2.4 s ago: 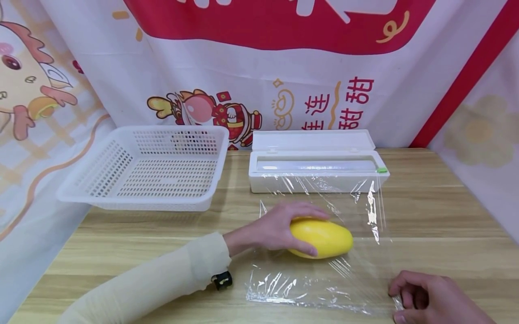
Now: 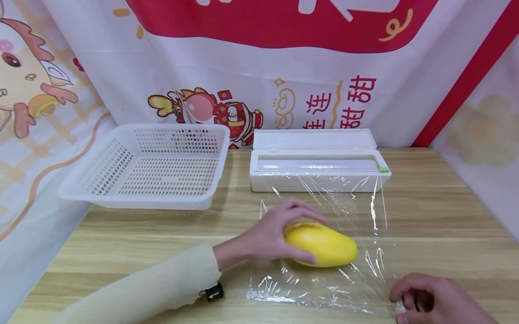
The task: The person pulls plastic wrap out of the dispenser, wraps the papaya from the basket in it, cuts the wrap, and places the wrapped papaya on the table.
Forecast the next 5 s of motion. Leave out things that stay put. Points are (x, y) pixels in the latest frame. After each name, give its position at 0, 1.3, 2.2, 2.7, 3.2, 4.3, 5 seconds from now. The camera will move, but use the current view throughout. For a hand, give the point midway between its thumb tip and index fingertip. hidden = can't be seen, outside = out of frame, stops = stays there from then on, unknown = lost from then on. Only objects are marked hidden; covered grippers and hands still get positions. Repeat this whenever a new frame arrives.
yellow papaya: (320, 245) (319, 245) (319, 245) (316, 230) (316, 220) (313, 214) (312, 213)
clear plastic wrap sheet: (324, 243) (324, 241) (325, 232) (324, 221) (323, 212) (317, 209) (317, 209)
left hand: (315, 241) (252, 297) (257, 276) (264, 228) (265, 200) (270, 212) (270, 214)
right hand: (390, 307) (394, 311) (395, 284) (400, 251) (386, 215) (359, 221) (360, 224)

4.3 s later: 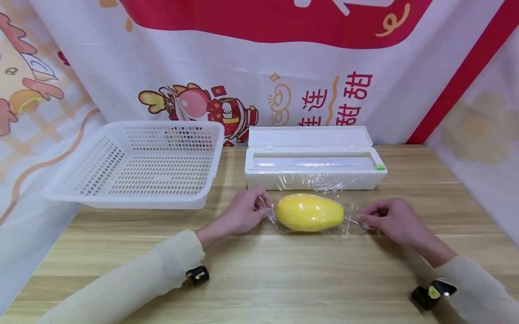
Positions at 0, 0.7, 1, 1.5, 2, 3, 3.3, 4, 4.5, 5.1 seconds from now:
left hand: (266, 210) (266, 213) (265, 214) (265, 215) (263, 215) (269, 214) (269, 215) (269, 212) (265, 210) (291, 189)
right hand: (355, 218) (356, 221) (357, 221) (356, 220) (356, 221) (346, 219) (348, 224) (349, 224) (351, 225) (371, 194)

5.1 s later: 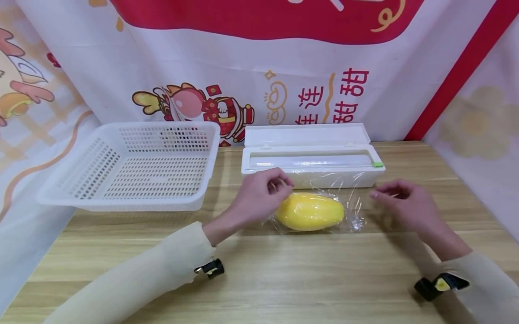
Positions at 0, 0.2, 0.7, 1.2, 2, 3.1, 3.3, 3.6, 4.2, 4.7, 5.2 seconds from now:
green slide cutter: (378, 165) (378, 165) (378, 165) (378, 167) hidden hidden hidden (374, 165) hidden hidden (316, 165)
left hand: (289, 188) (314, 178) (362, 157) (382, 155) (377, 163) (368, 164) (368, 165) (364, 164) (349, 161) (326, 162) (309, 167)
right hand: (369, 191) (377, 172) (371, 160) (363, 165) stops

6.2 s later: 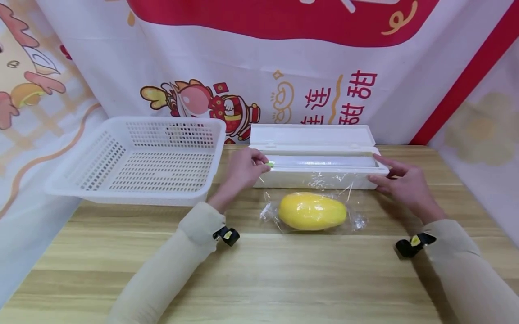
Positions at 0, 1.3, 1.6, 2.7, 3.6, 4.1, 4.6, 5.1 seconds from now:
green slide cutter: (270, 165) (252, 165) stops
left hand: (265, 166) (248, 166) (248, 165) (261, 175) (262, 176) (262, 175) (262, 175) (264, 184)
right hand: (368, 166) (368, 166) (368, 166) (361, 177) (368, 176) (371, 180) (374, 184) (374, 192)

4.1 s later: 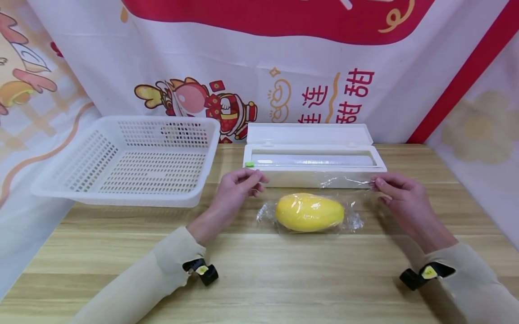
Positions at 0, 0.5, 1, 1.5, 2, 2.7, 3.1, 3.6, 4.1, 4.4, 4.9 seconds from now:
clear plastic wrap sheet: (312, 207) (312, 211) (312, 214) (313, 218) (313, 219) (312, 217) (311, 217) (313, 216) (315, 220) (311, 224) (306, 225)
left hand: (260, 175) (260, 175) (262, 183) (267, 211) (271, 215) (270, 215) (270, 212) (290, 218) (296, 209) (298, 210) (296, 217)
right hand: (369, 178) (373, 183) (372, 191) (356, 213) (348, 222) (344, 223) (347, 215) (329, 193) (320, 204) (317, 212) (317, 217)

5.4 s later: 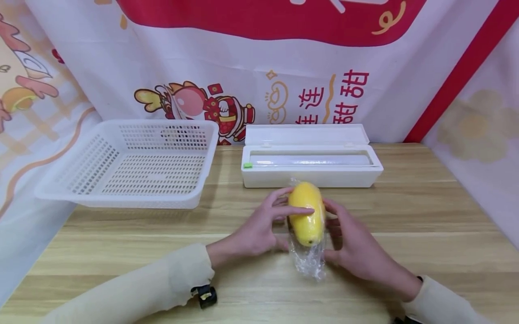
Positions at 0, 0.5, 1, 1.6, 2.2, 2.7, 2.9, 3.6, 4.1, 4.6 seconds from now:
clear plastic wrap sheet: (307, 223) (304, 219) (304, 217) (302, 213) stops
left hand: (300, 229) (306, 229) (306, 231) (302, 220) (300, 216) (301, 218) (301, 218) (303, 220) (302, 221) (305, 208)
right hand: (315, 225) (311, 221) (310, 222) (305, 219) (307, 220) (307, 223) (307, 224) (307, 226) (307, 225) (313, 192)

